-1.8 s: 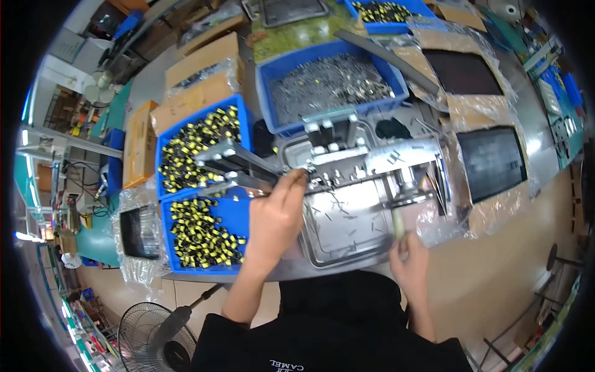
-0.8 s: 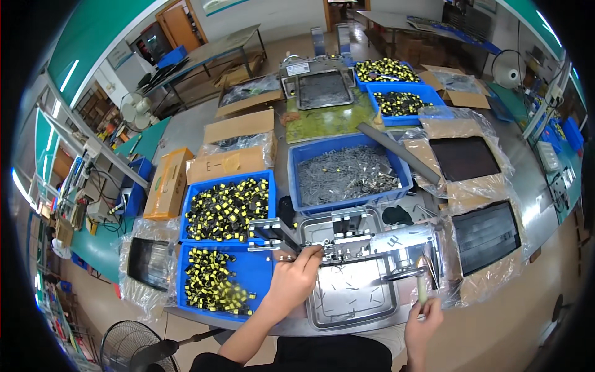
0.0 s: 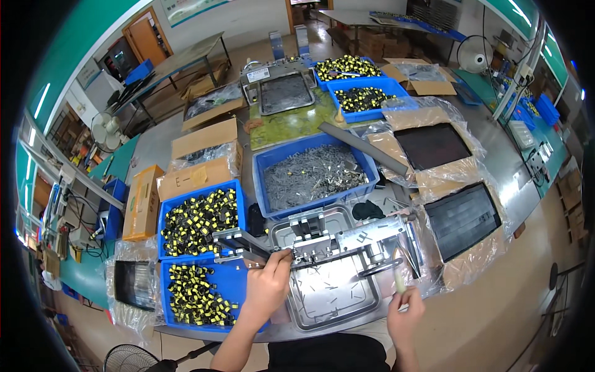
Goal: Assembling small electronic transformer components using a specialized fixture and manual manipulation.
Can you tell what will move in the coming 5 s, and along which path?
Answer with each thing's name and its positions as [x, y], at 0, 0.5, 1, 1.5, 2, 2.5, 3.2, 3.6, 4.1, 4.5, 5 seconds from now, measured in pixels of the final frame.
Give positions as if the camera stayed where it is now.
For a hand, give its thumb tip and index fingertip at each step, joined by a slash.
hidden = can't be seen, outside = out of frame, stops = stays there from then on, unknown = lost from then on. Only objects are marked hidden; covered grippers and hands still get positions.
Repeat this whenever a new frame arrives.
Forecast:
handwheel crank with pale green handle: [400, 279] [385, 281] [366, 287] [395, 278] [393, 280] [369, 284] [365, 286] stops
small black and yellow transformer: hidden hidden hidden hidden hidden [291, 250] [292, 299] [278, 299] [274, 306] [265, 302] [259, 313]
left hand: [287, 266]/[290, 261] [287, 264]/[291, 260] [283, 264]/[286, 260] [282, 263]/[286, 260] [284, 266]/[288, 261] [290, 259]/[287, 246] [291, 305]/[291, 293] [278, 308]/[273, 295] [271, 313]/[268, 303] [264, 313]/[262, 298] [262, 322]/[252, 304]
right hand: [393, 296]/[400, 302] [385, 296]/[392, 302] [367, 303]/[377, 308] [385, 294]/[391, 299] [387, 294]/[393, 299] [365, 301]/[374, 304] [347, 308]/[344, 293] [312, 278]/[296, 259] [313, 265]/[309, 255] [309, 260]/[309, 253] [308, 261]/[308, 253]

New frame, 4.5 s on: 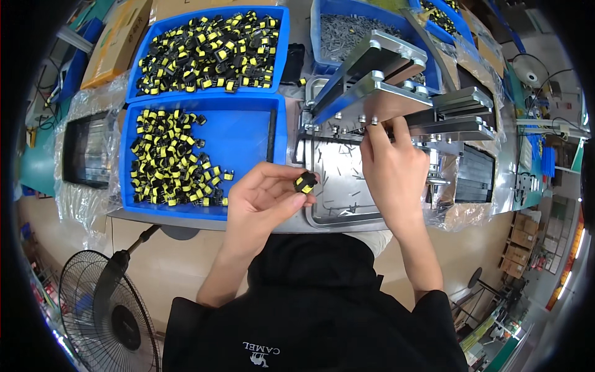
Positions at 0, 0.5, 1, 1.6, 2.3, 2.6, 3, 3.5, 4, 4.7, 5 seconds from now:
small black and yellow transformer: [305, 183] [312, 203] [314, 215] [321, 208] [344, 213] [347, 220] [354, 224] [372, 202] [378, 205] [362, 118] [355, 116]
left hand: [300, 200]/[299, 175] [308, 217]/[309, 186] [310, 233]/[312, 199] [319, 227]/[316, 190] [337, 233]/[332, 199] [341, 237]/[339, 207] [349, 240]/[351, 215] [358, 224]/[362, 196] [376, 221]/[372, 200] [349, 132]/[362, 123] [343, 134]/[352, 128]
right hand: [371, 138]/[376, 130] [369, 139]/[374, 129] [370, 138]/[373, 122] [388, 183]/[384, 161] [354, 230]/[356, 198] [353, 236]/[352, 205] [360, 234]/[354, 207] [374, 218]/[382, 195] [378, 220]/[395, 204] [404, 219]/[409, 219] [396, 219]/[403, 225]

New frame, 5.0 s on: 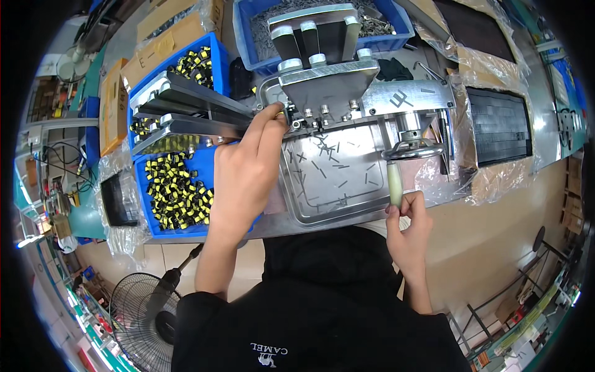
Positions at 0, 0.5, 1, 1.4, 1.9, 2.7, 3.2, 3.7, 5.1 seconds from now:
handwheel crank with pale green handle: [394, 182] [439, 173] [394, 183] [399, 184] stops
small black and yellow transformer: [282, 114] [284, 121] [286, 128] [288, 135] [303, 193] [338, 211] [341, 211] [343, 207] [319, 200]
left hand: [277, 136]/[279, 128] [273, 136]/[280, 122] [272, 138]/[277, 122] [281, 149]/[281, 129] [300, 213]/[293, 175] [315, 223]/[313, 186] [322, 221]/[326, 199] [325, 221]/[329, 199] [326, 214]/[319, 189]
right hand: [394, 206]/[403, 211] [427, 197]/[434, 202] [387, 208]/[400, 211] [402, 189]/[406, 148] [389, 203]/[404, 168] [341, 229]/[345, 193] [355, 223]/[355, 197] [352, 222]/[352, 190] [337, 214]/[323, 198]

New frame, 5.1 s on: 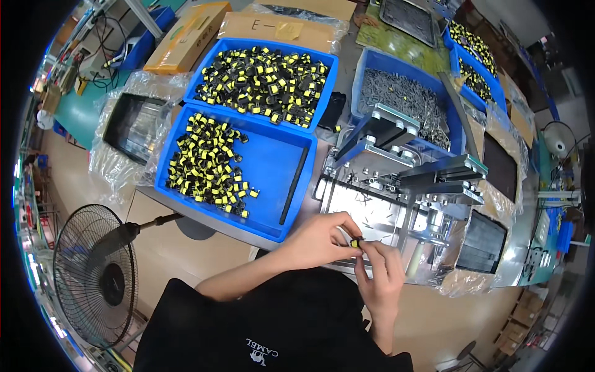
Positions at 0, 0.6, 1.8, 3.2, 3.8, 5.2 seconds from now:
handwheel crank with pale green handle: [415, 260] [415, 260] [415, 260] [414, 257] [432, 261] [408, 253]
small black and yellow transformer: hidden hidden [265, 185] [377, 177] hidden hidden
left hand: [357, 256]/[358, 235] [233, 129]/[228, 117] [260, 194]/[262, 179] [365, 187]/[370, 183] [360, 179]/[365, 176] [351, 187]/[367, 177]
right hand: [362, 259]/[367, 243] outside unknown

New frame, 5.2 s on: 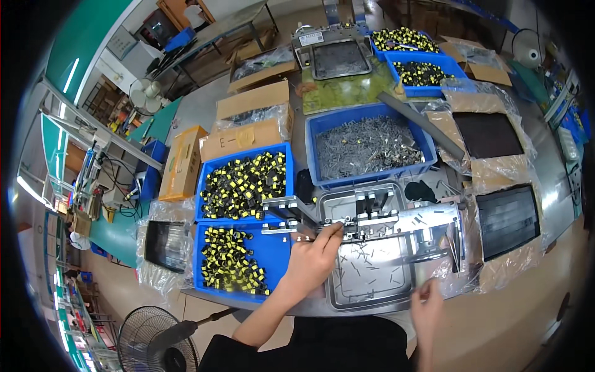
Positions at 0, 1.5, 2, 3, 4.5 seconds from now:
handwheel crank with pale green handle: [419, 275] [421, 273] [410, 271] [446, 265] [412, 274]
right hand: [422, 290]/[429, 294] [414, 284]/[421, 291] [407, 287]/[414, 293] [438, 280]/[443, 286] [416, 255]/[406, 262]

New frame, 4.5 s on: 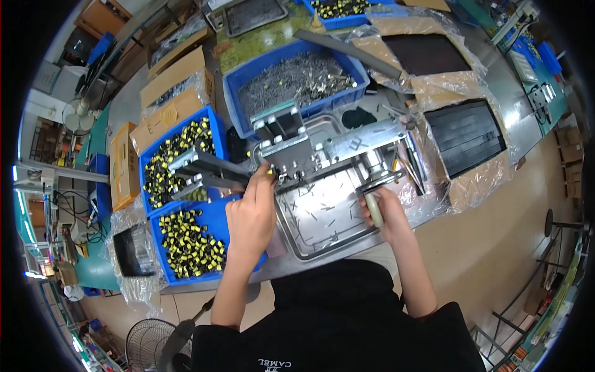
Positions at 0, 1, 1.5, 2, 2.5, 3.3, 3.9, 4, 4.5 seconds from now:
small black and yellow transformer: [272, 172] [303, 214] [320, 237] [322, 238] [321, 242] [318, 234] [321, 238] stops
left hand: [269, 186]/[268, 176] [264, 189]/[263, 177] [309, 240]/[315, 226] [312, 239]/[320, 227] [310, 243]/[311, 236] [305, 244]/[306, 226] [309, 247]/[313, 230] [310, 247]/[313, 229] [315, 250]/[318, 234]
right hand: [373, 187]/[363, 196] [347, 214]/[350, 202] [329, 242]/[327, 230] [330, 244]/[327, 236] [332, 245]/[331, 243] [334, 243]/[331, 223] [334, 246]/[328, 225] [334, 246]/[328, 226] [338, 250]/[331, 231]

